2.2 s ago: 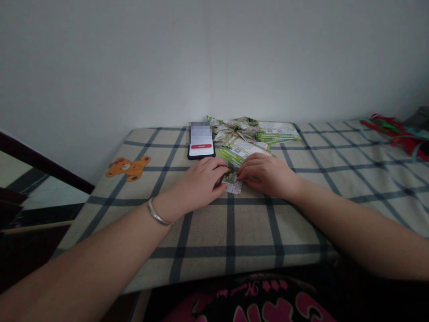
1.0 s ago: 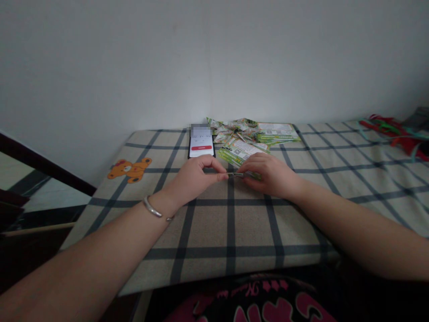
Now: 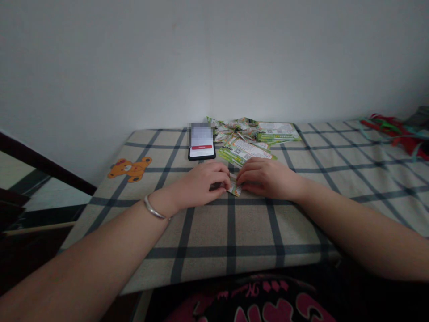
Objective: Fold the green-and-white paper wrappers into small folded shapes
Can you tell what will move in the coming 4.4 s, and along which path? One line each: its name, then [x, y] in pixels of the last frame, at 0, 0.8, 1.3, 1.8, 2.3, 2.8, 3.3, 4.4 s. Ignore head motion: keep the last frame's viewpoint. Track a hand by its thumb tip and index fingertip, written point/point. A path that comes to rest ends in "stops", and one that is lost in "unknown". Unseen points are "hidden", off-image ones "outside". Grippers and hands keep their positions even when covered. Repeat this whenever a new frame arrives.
left hand: [225, 188]/[229, 191] [225, 187]/[229, 188] [227, 188]/[227, 181] [226, 190]/[222, 185] [225, 183]/[218, 186] [224, 180]/[218, 185] [224, 180]/[220, 185] [227, 183]/[230, 182]
right hand: [244, 187]/[238, 188] [246, 189]/[238, 182] [236, 196]/[238, 176] [241, 188]/[240, 184] [243, 182]/[244, 183] [243, 176]/[240, 178] [244, 177]/[239, 174] [243, 178]/[237, 179]

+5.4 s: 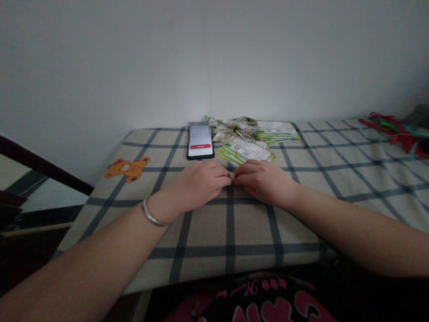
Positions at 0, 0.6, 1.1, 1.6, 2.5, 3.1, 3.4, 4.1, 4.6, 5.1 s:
left hand: [223, 185]/[228, 185] [224, 183]/[228, 184] [221, 184]/[225, 187] [213, 184]/[220, 190] [223, 182]/[225, 178] [224, 180]/[228, 175] [224, 178]/[229, 174] [230, 178]/[232, 175] stops
right hand: [242, 181]/[235, 186] [240, 183]/[238, 185] [247, 181]/[243, 185] [250, 182]/[245, 186] [242, 180]/[244, 180] [240, 180]/[235, 177] [240, 179]/[234, 177] [238, 182]/[232, 179] [239, 183]/[234, 179] [239, 181]/[236, 180]

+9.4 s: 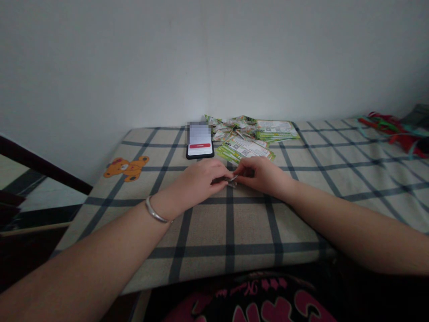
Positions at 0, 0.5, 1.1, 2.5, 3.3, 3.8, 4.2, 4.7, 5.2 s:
left hand: [227, 182]/[232, 180] [225, 184]/[231, 181] [219, 186]/[230, 188] [221, 183]/[226, 186] [229, 185]/[232, 178] [225, 177]/[223, 177] [223, 175]/[227, 176] [227, 175]/[228, 181] [230, 179]/[227, 179]
right hand: [235, 180]/[235, 178] [237, 181]/[235, 180] [238, 184]/[239, 185] [242, 183]/[235, 187] [239, 175]/[236, 176] [242, 174]/[240, 173] [238, 178]/[232, 177] [240, 177]/[234, 178] [235, 175]/[238, 173]

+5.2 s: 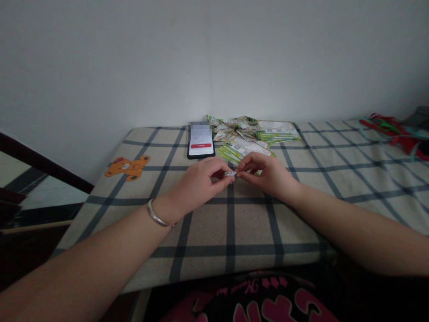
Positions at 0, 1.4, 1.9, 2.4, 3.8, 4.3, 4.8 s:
left hand: [232, 179]/[228, 179] [232, 170]/[231, 171] [226, 166]/[229, 161] [230, 176]/[232, 170] [230, 178]/[228, 183] [224, 177]/[227, 180] [220, 177]/[225, 174]

